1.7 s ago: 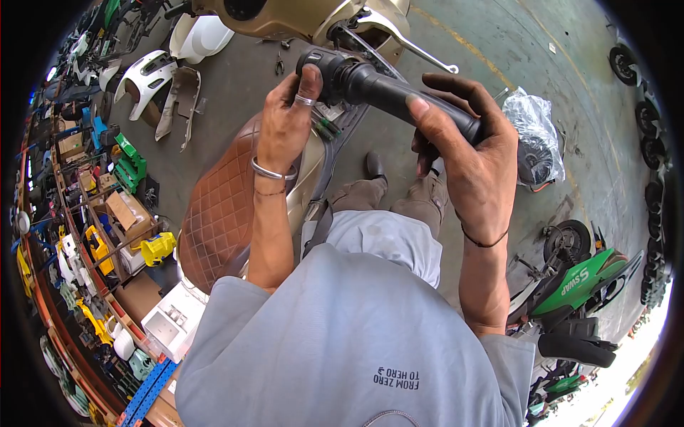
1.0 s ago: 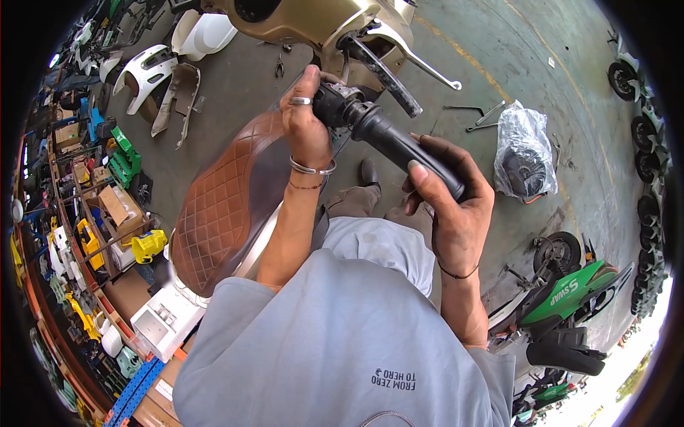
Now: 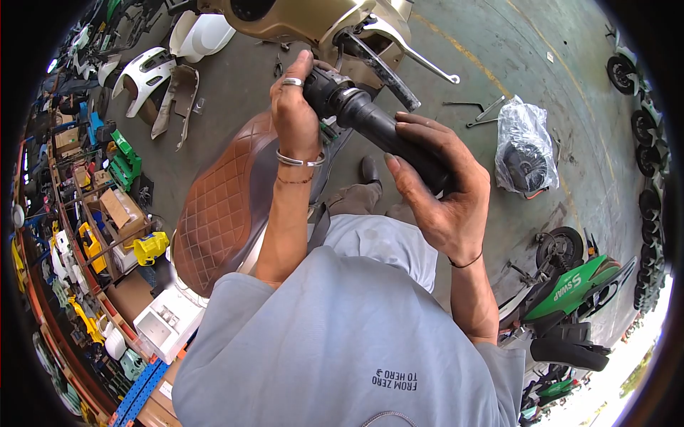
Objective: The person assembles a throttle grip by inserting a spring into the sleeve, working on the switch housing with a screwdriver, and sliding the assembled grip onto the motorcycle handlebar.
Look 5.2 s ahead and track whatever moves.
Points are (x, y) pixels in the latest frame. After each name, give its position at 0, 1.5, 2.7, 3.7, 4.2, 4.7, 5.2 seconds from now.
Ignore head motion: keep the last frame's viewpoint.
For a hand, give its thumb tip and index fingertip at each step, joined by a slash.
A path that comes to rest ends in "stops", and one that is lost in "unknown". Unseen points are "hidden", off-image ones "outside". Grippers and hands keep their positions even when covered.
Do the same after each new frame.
black throttle grip with spring: (393, 139) (386, 143) (378, 138) (382, 153) (379, 141) (375, 147) (376, 146)
black switch housing: (325, 92) (330, 104) (331, 104) stops
left hand: (298, 57)/(324, 68) (312, 62)/(332, 80) (320, 66)/(334, 86) (329, 68)/(345, 89) stops
right hand: (396, 166)/(404, 130) (378, 164)/(388, 125) (370, 154)/(382, 128) (396, 138)/(368, 145) (370, 157)/(382, 129) (379, 143)/(369, 140) (364, 166)/(378, 131)

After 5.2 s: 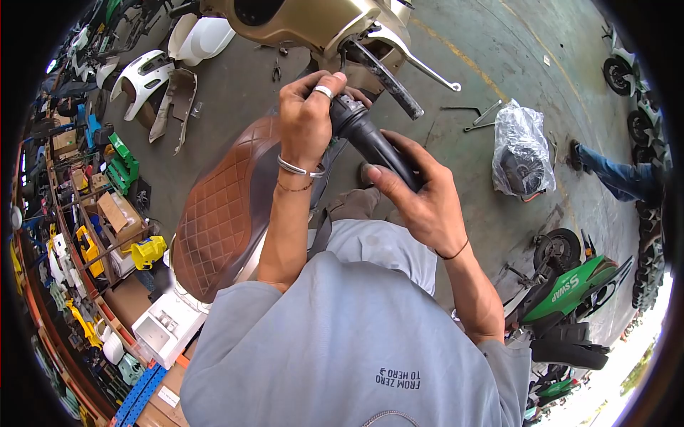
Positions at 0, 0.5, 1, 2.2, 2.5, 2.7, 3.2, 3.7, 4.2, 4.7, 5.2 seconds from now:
black throttle grip with spring: (383, 155) (381, 164) (373, 169) (359, 171) (347, 162) (340, 161) (349, 163) (358, 144) (374, 151) (395, 156) (394, 155)
black switch housing: (343, 113) (342, 121) (336, 129) (334, 135) (325, 130) (316, 126) (326, 122) (345, 117) (351, 113) (372, 143) (369, 139)
left hand: (338, 74)/(354, 95) (337, 83)/(347, 104) (324, 98)/(336, 116) (317, 114)/(329, 105) (298, 128)/(317, 98) (290, 126)/(311, 103) (293, 95)/(333, 101) (345, 95)/(345, 106) (383, 113)/(373, 92) (365, 163)/(398, 120) (367, 160)/(396, 120)
right hand: (372, 175)/(384, 140) (369, 183)/(384, 140) (373, 173)/(365, 163) (349, 187)/(354, 159) (332, 178)/(329, 157) (327, 167)/(330, 147) (328, 175)/(340, 171) (345, 156)/(358, 143) (366, 162)/(374, 147) (391, 169)/(393, 158) (401, 171)/(400, 159)

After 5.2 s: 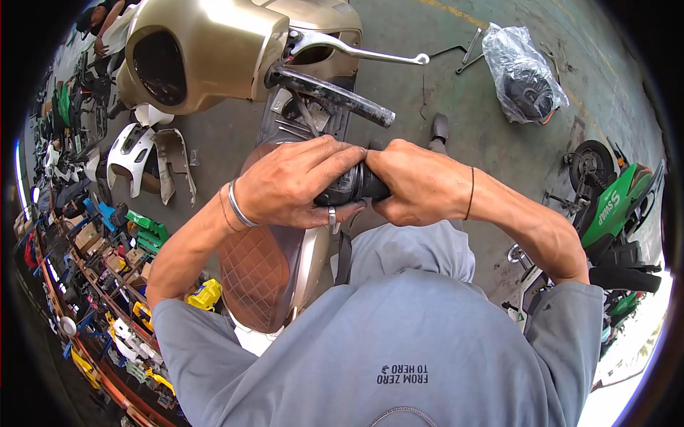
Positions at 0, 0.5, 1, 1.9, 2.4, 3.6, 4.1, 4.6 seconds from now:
black throttle grip with spring: (378, 183) (374, 186) (377, 183) (375, 179) (379, 179) (376, 185) (365, 191) (308, 198)
black switch housing: (340, 186) (335, 189) (336, 185) (328, 182) (334, 181) (343, 183) (332, 168) (292, 160)
left hand: (349, 206)/(360, 152) (345, 211)/(356, 154) (345, 209)/(359, 150) (337, 208)/(351, 147) (339, 209)/(355, 149) (354, 217)/(373, 153) (345, 195)/(298, 134) (277, 172)/(305, 159)
right hand: (391, 199)/(386, 182) (388, 201)/(388, 191) (392, 198)/(388, 185) (392, 194)/(393, 184) (396, 194)/(392, 182) (388, 201)/(391, 194) (353, 216)/(352, 180) (350, 152)/(349, 149)

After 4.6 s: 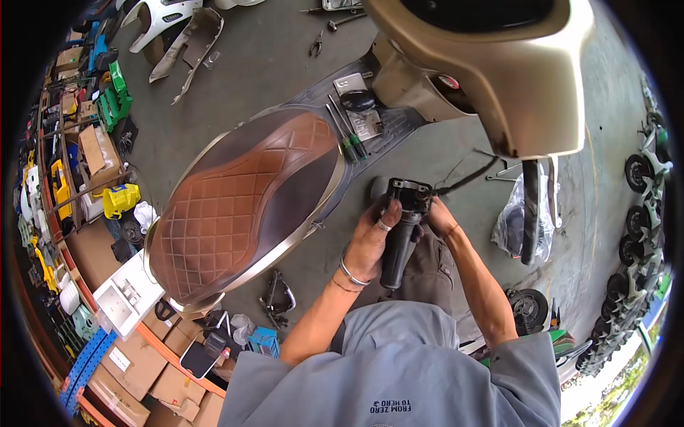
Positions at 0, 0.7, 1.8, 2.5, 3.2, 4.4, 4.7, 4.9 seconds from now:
black throttle grip with spring: (398, 252) (378, 247) (404, 260) (411, 321) (434, 337) (439, 330) (437, 333) (438, 336)
black switch housing: (409, 199) (396, 189) (396, 206) (420, 259) (440, 276) (431, 269) (433, 273) (439, 277)
green-handled screwdriver: (351, 133) (351, 133) (350, 137) (541, 343) (561, 348) (536, 377) (547, 366) (562, 348)
left hand: (393, 201)/(413, 204) (355, 166)/(410, 183) (338, 185)/(412, 182) (383, 224)/(438, 235) (403, 246)/(457, 254) (394, 246)/(445, 251) (398, 250)/(448, 248) (408, 254)/(453, 252)
right hand: (410, 204)/(405, 197) (356, 162)/(362, 157) (341, 147)/(350, 145) (586, 355)/(583, 342) (615, 378)/(601, 376) (578, 419)/(573, 409) (597, 403)/(584, 397) (622, 381)/(607, 376)

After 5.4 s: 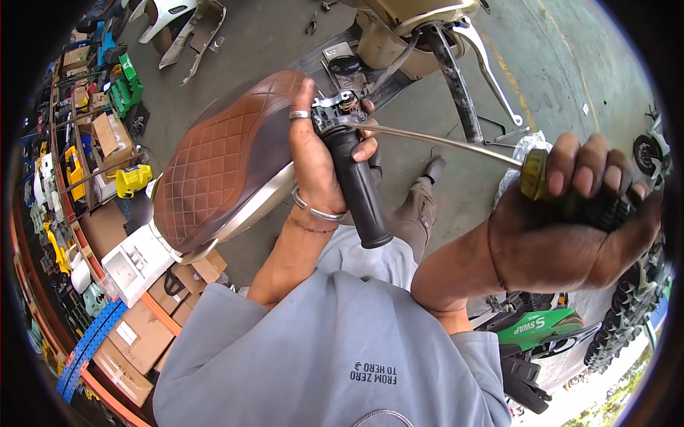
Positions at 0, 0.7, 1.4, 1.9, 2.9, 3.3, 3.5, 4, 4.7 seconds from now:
black throttle grip with spring: (359, 190) (355, 168) (355, 174) (356, 182) (358, 192) (362, 191) (361, 195) (369, 197) (374, 205)
black switch housing: (338, 113) (326, 96) (332, 99) (337, 102) (346, 108) (347, 108) (348, 115) (356, 118) (370, 124)
green-handled screwdriver: (517, 165) (453, 220) (509, 154) (523, 173) (537, 194) (541, 192) (532, 185) (539, 178) (555, 143)
left hand: (301, 83)/(350, 100) (296, 74)/(337, 76) (308, 76)/(337, 83) (306, 78)/(344, 84) (315, 84)/(362, 92) (317, 84)/(362, 91) (319, 93)/(360, 101) (328, 91)/(372, 102) (342, 90)/(381, 94)
right hand: (664, 215)/(633, 187) (529, 377)/(552, 310) unknown

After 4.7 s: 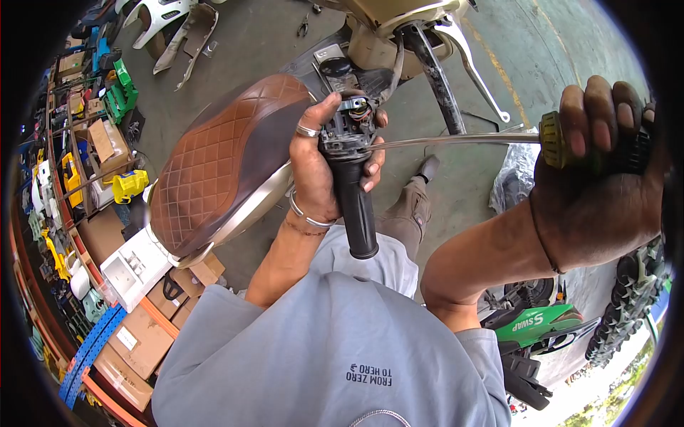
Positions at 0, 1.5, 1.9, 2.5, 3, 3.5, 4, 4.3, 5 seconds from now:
black throttle grip with spring: (355, 207) (391, 202) (396, 217) (455, 235) (471, 247) (462, 258) (452, 232) (445, 221) (446, 225)
black switch housing: (349, 128) (363, 134) (358, 131) (356, 141) (370, 137) (359, 125) (372, 130) (374, 131) (355, 117)
green-handled screwdriver: (534, 139) (418, 229) (433, 228) (437, 250) (446, 257) (461, 251) (475, 245) (475, 238) (477, 238)
left hand: (321, 96)/(360, 98) (306, 100)/(370, 112) (302, 93)/(377, 107) (359, 123)/(372, 118) (358, 114)/(374, 117) (363, 114)/(364, 111) (364, 116)/(369, 111) (331, 94)/(381, 125) (306, 78)/(376, 116)

